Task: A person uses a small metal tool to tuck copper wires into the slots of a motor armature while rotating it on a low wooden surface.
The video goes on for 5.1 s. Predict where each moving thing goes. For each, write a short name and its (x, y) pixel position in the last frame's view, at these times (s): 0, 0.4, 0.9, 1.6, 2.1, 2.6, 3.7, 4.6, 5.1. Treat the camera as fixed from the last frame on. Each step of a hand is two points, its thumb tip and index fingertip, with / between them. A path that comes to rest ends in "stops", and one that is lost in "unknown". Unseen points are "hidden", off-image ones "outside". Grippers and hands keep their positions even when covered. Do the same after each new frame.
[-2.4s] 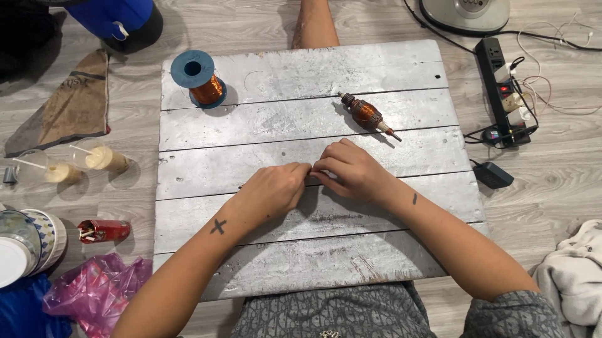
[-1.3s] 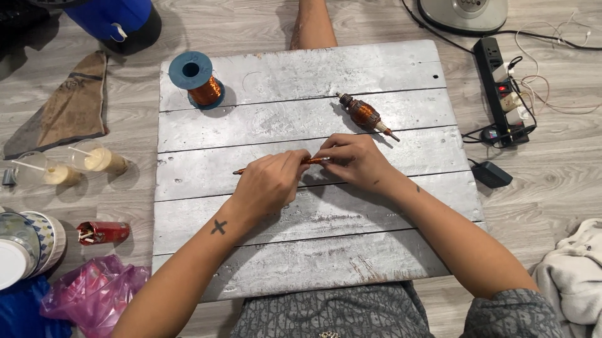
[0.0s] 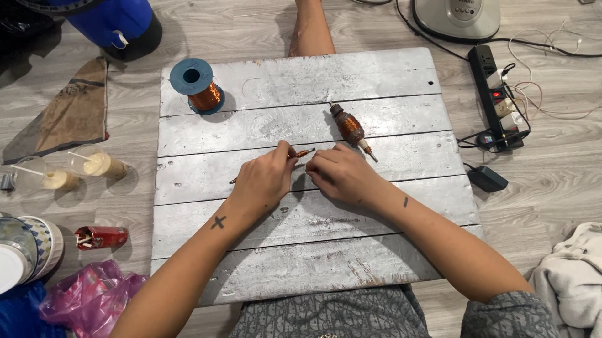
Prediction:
copper-wound motor armature: (350, 129) (342, 133) (337, 139) (328, 142) (327, 142) (325, 141) (321, 143) (321, 128) (336, 148)
thin metal tool wrapped in copper wire: (275, 166) (284, 183) (278, 166) (281, 173) (278, 167) (275, 163) (271, 161) (262, 167) (229, 134)
left hand: (293, 161)/(289, 157) (305, 186)/(300, 182) (296, 163)/(294, 164) (300, 176)/(297, 176) (294, 164)/(291, 165) (288, 160)/(286, 156) (290, 160)/(285, 158) (285, 163)/(284, 159) (246, 125)/(243, 125)
right hand: (310, 174)/(311, 172) (316, 164)/(314, 162) (312, 172)/(308, 170) (314, 172)/(309, 170) (311, 176)/(309, 176) (308, 173)/(302, 168) (332, 157)/(310, 137) (326, 139)/(320, 113) (344, 153)/(332, 130)

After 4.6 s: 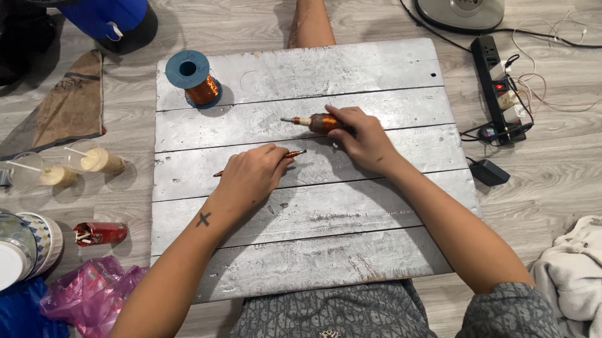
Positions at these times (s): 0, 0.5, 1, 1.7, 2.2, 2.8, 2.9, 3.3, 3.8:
copper-wound motor armature: (325, 123) (339, 143) (370, 97) (366, 115) (390, 103) (397, 132) (399, 133) (415, 85) (392, 85)
thin metal tool wrapped in copper wire: (263, 162) (230, 128) (207, 115) (196, 113) (61, 106) (46, 101) (39, 101) (30, 106) (25, 102)
left hand: (288, 158)/(286, 154) (247, 119)/(244, 119) (213, 102)/(217, 104) (201, 98)/(204, 100) (73, 83)/(80, 88) (47, 88)/(55, 91) (41, 89)/(50, 93) (33, 97)/(51, 105) (25, 95)/(47, 109)
right hand: (329, 134)/(324, 107) (348, 149)/(336, 125) (368, 105)/(367, 87) (382, 109)/(364, 108) (400, 98)/(385, 105) (403, 131)/(383, 121) (405, 131)/(386, 122) (426, 82)/(407, 79) (389, 96)/(398, 75)

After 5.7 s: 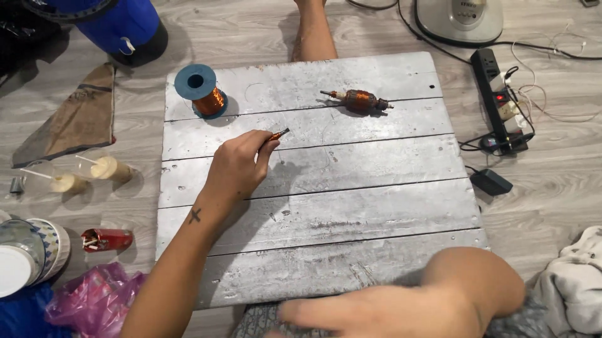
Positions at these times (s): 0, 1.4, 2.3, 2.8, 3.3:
thin metal tool wrapped in copper wire: (260, 145) (286, 175) (285, 188) (286, 202) (284, 193)
left hand: (276, 137)/(276, 140) (304, 177)/(299, 168) (299, 191)/(294, 189) (296, 201)/(293, 199) (296, 195)/(293, 190)
right hand: outside (311, 172)/(300, 174) (310, 172)/(309, 171) (313, 176)/(308, 172) (311, 179)/(306, 179)

